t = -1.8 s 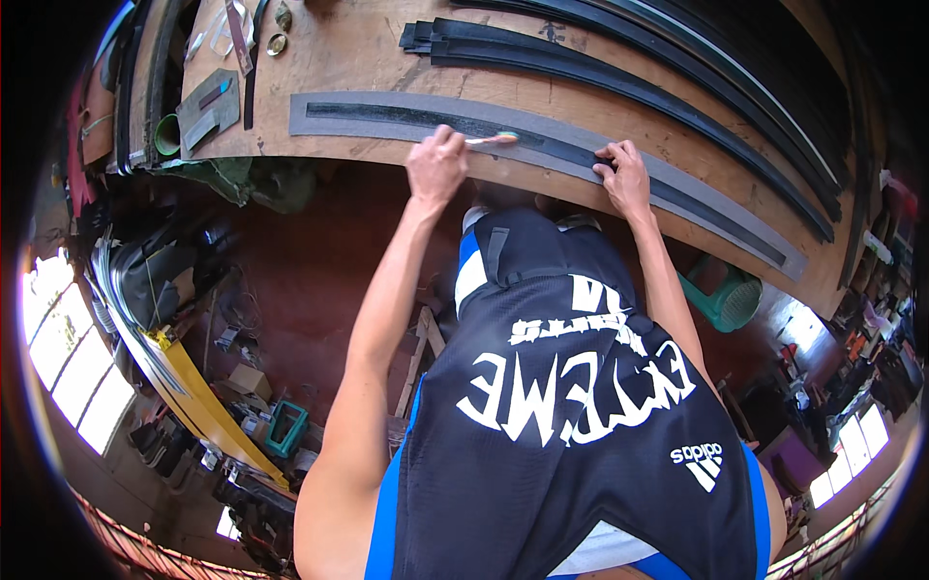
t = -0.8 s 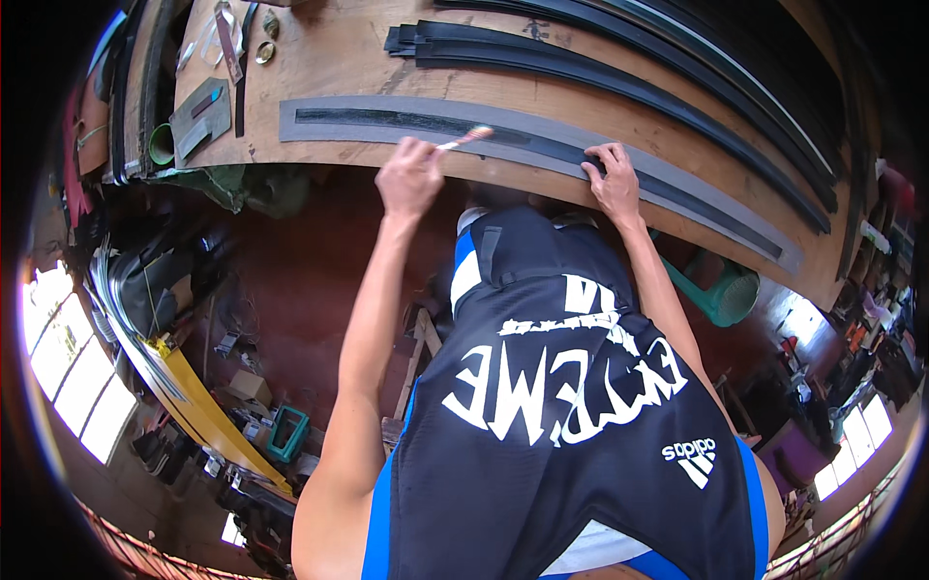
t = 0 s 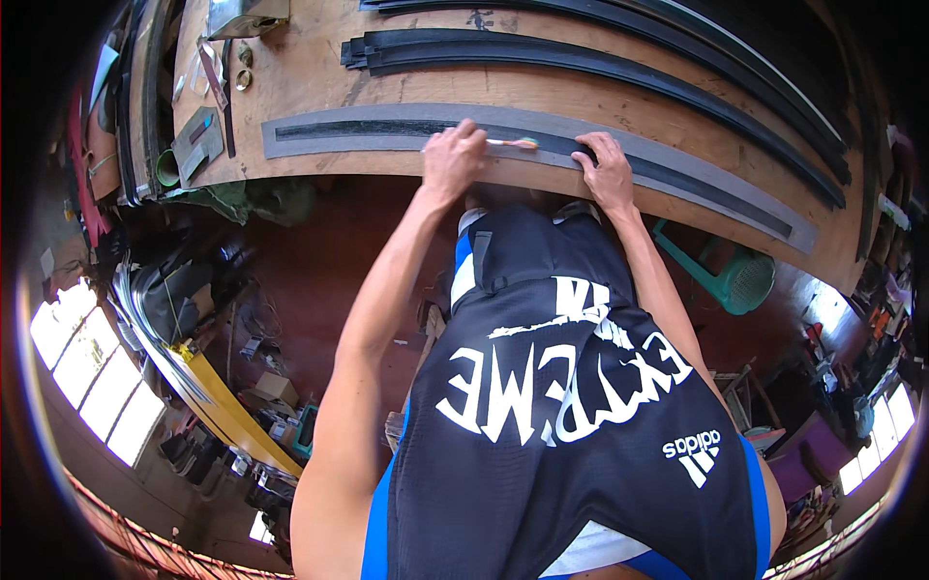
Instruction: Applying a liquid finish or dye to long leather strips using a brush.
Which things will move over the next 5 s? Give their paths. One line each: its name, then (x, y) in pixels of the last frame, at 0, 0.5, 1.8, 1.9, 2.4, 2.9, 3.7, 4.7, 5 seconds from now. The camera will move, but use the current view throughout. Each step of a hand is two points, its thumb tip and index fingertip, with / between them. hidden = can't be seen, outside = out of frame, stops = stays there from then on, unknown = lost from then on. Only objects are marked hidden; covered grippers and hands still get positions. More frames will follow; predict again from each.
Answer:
pink toothbrush applicator: (508, 144) (398, 147) (426, 145) (437, 145) (491, 148) (433, 153) (498, 150) (275, 55) (282, 27)
left hand: (478, 146)/(474, 146) (396, 163)/(393, 169) (424, 164)/(423, 168) (435, 164)/(433, 169) (486, 167)/(481, 172) (435, 170)/(433, 175) (486, 167)/(482, 173) (278, 75)/(280, 69) (277, 38)/(282, 41)
right hand: (578, 153)/(582, 140) (577, 154)/(578, 138) (575, 154)/(573, 139) (574, 154)/(573, 139) (574, 154)/(572, 139) (574, 153)/(572, 139) (575, 153)/(573, 139) (435, 31)/(438, 26) (270, 6)/(243, 0)

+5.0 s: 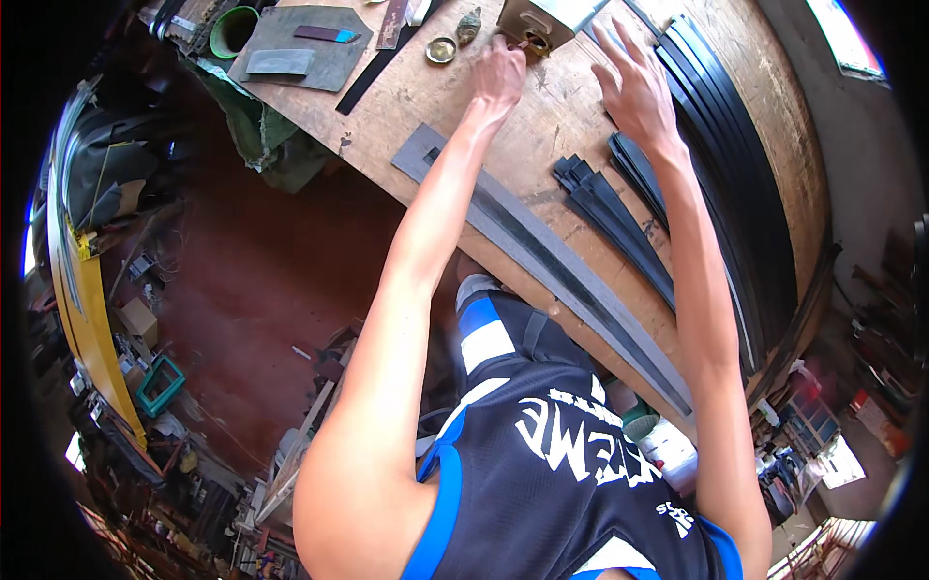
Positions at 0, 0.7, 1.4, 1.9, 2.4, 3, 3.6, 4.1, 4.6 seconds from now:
pink toothbrush applicator: (523, 46) (529, 65) (445, 53) (485, 110) (608, 325) (594, 307) (586, 303) (594, 307) (577, 293)
rectangular metal tin: (549, 19) (551, 7) (558, 5) (746, 279) stops
left hand: (511, 51)/(502, 53) (509, 78)/(513, 78) (434, 85)/(439, 79) (465, 137)/(466, 139) (601, 324)/(601, 317) (588, 302)/(586, 303) (575, 305)/(576, 305) (583, 309)/(580, 310) (566, 295)/(564, 296)
right hand: (598, 68)/(597, 29) (592, 55)/(577, 16) (598, 54)/(575, 14) (662, 198)/(661, 186) (644, 366)/(651, 358) (641, 362)/(643, 357) stops

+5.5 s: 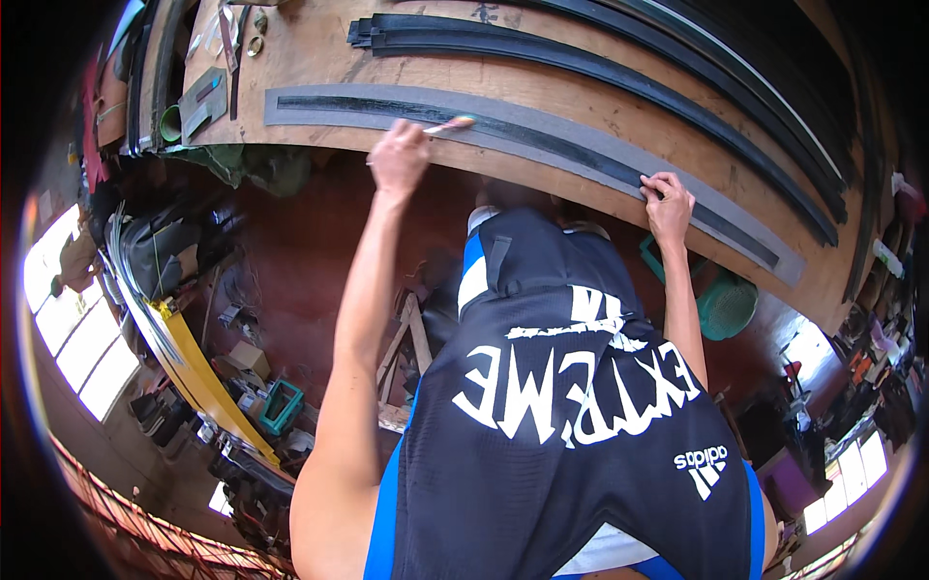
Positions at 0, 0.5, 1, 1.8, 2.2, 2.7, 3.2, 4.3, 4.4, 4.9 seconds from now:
pink toothbrush applicator: (441, 128) (405, 117) (361, 120) (294, 12) (307, 1) outside (314, 4) (208, 86) (217, 85) (461, 53)
left hand: (426, 135)/(420, 140) (390, 126)/(383, 130) (343, 130)/(339, 133) (290, 25)/(294, 30) (301, 9)/(308, 14) (312, 6)/(320, 7) (314, 13)/(325, 9) (208, 103)/(218, 98) (216, 103)/(226, 100) (436, 70)/(442, 76)
right hand: (645, 188)/(646, 182) (651, 188)/(652, 186) (657, 190)/(659, 182) outside outside outside outside outside outside (475, 227)/(484, 226)

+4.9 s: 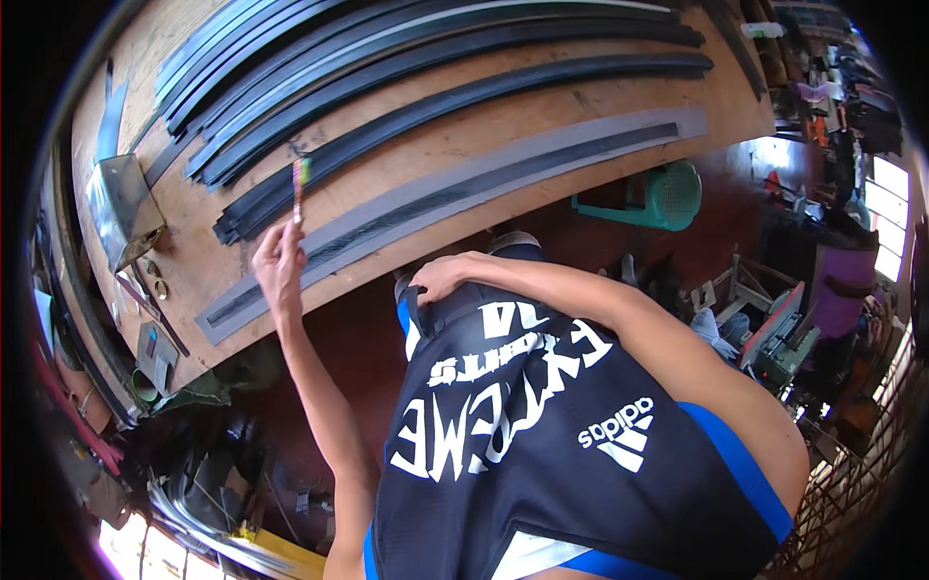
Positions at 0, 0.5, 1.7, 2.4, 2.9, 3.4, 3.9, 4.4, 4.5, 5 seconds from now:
pink toothbrush applicator: (298, 200) (495, 175) (466, 188) (556, 164) (489, 191) (467, 201) (449, 206) (434, 218) (443, 213) (457, 206)
left hand: (291, 228)/(299, 227) (486, 186)/(478, 183) (451, 197)/(448, 198) (542, 177)/(539, 178) (481, 208)/(479, 211) (466, 217)/(465, 223) (453, 223)/(450, 230) (434, 233)/(432, 240) (442, 230)/(438, 237) (444, 227)/(442, 233)
right hand: (415, 310)/(423, 302) (511, 285)/(510, 287) (600, 149)/(599, 140) stops

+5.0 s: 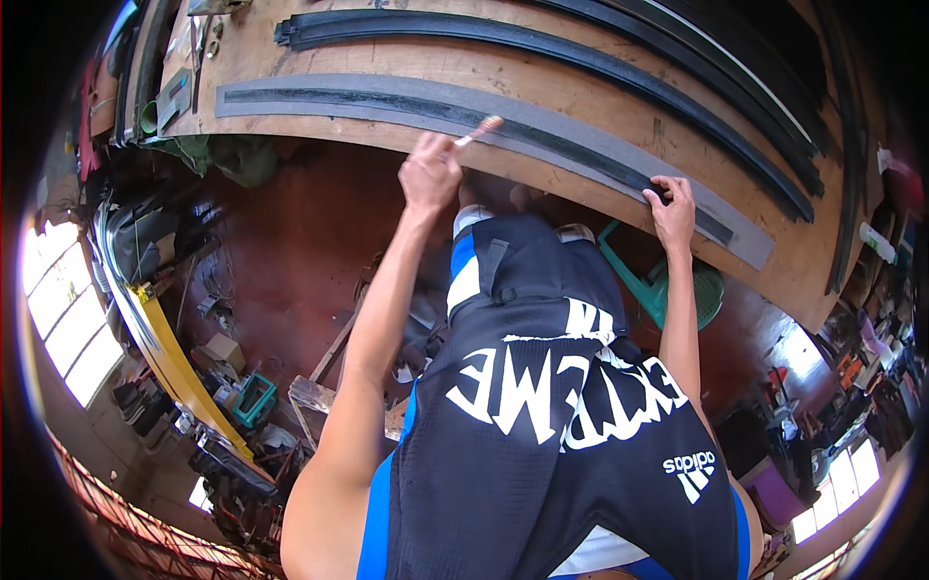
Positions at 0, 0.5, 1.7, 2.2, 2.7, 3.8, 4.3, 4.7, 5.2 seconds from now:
pink toothbrush applicator: (473, 135) (537, 155) (530, 152) (476, 140) (424, 130) (226, 56) (233, 15) stops
rectangular metal tin: (218, 4) (218, 4) (218, 4) (218, 4) (218, 4) (218, 4) (218, 4) outside outside
left hand: (448, 144)/(443, 148) (509, 163)/(501, 165) (520, 168)/(513, 172) (470, 158)/(466, 163) (421, 147)/(418, 151) (231, 64)/(230, 68) (233, 25)/(238, 26) (237, 20)/(240, 19) (240, 21)/(243, 17)
right hand: (649, 192)/(656, 179) (648, 191)/(656, 180) (646, 192)/(647, 178) (641, 189)/(641, 175) (638, 186)/(638, 173) (615, 81)/(621, 81) outside outside outside

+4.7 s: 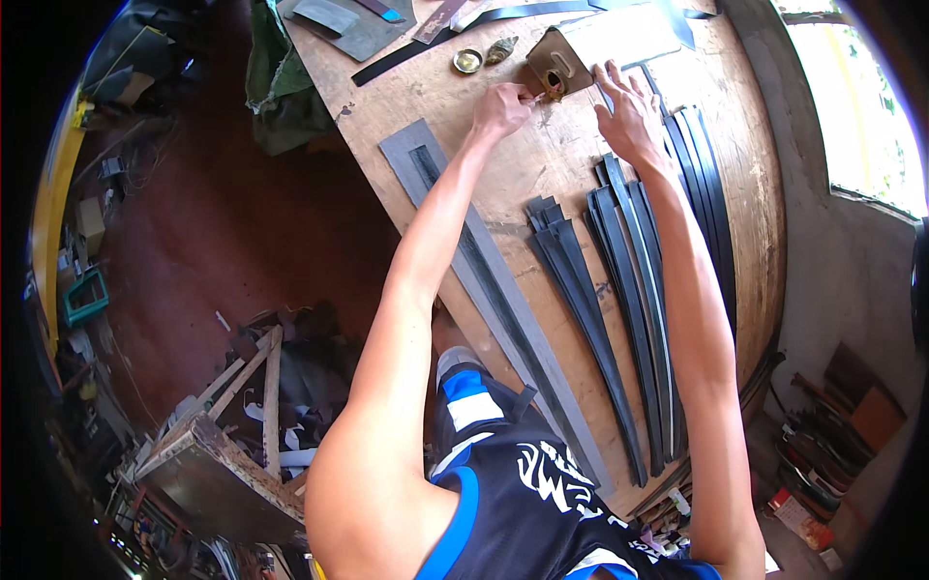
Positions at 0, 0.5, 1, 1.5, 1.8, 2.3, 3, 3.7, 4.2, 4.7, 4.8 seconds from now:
pink toothbrush applicator: (541, 96) (545, 98) (422, 57) (550, 221) (605, 382) (601, 461) (604, 455) (599, 451) (602, 454) (598, 446) (599, 447)
left hand: (530, 99)/(528, 97) (535, 113)/(540, 115) (409, 83)/(414, 84) (532, 233)/(528, 234) (595, 390)/(594, 381) (597, 458)/(600, 456) (606, 450)/(609, 448) (607, 446)/(608, 444) (608, 448)/(609, 448) (605, 439)/(606, 438) (606, 440)/(607, 440)
right hand: (601, 105)/(598, 65) (607, 106)/(592, 59) (608, 106)/(608, 68) (642, 421)/(634, 417) (607, 483)/(609, 479) (597, 470)/(604, 464) (573, 471)/(580, 465) (566, 452)/(583, 449) (567, 451)/(583, 446) (566, 450)/(581, 445) (573, 457)/(582, 451)

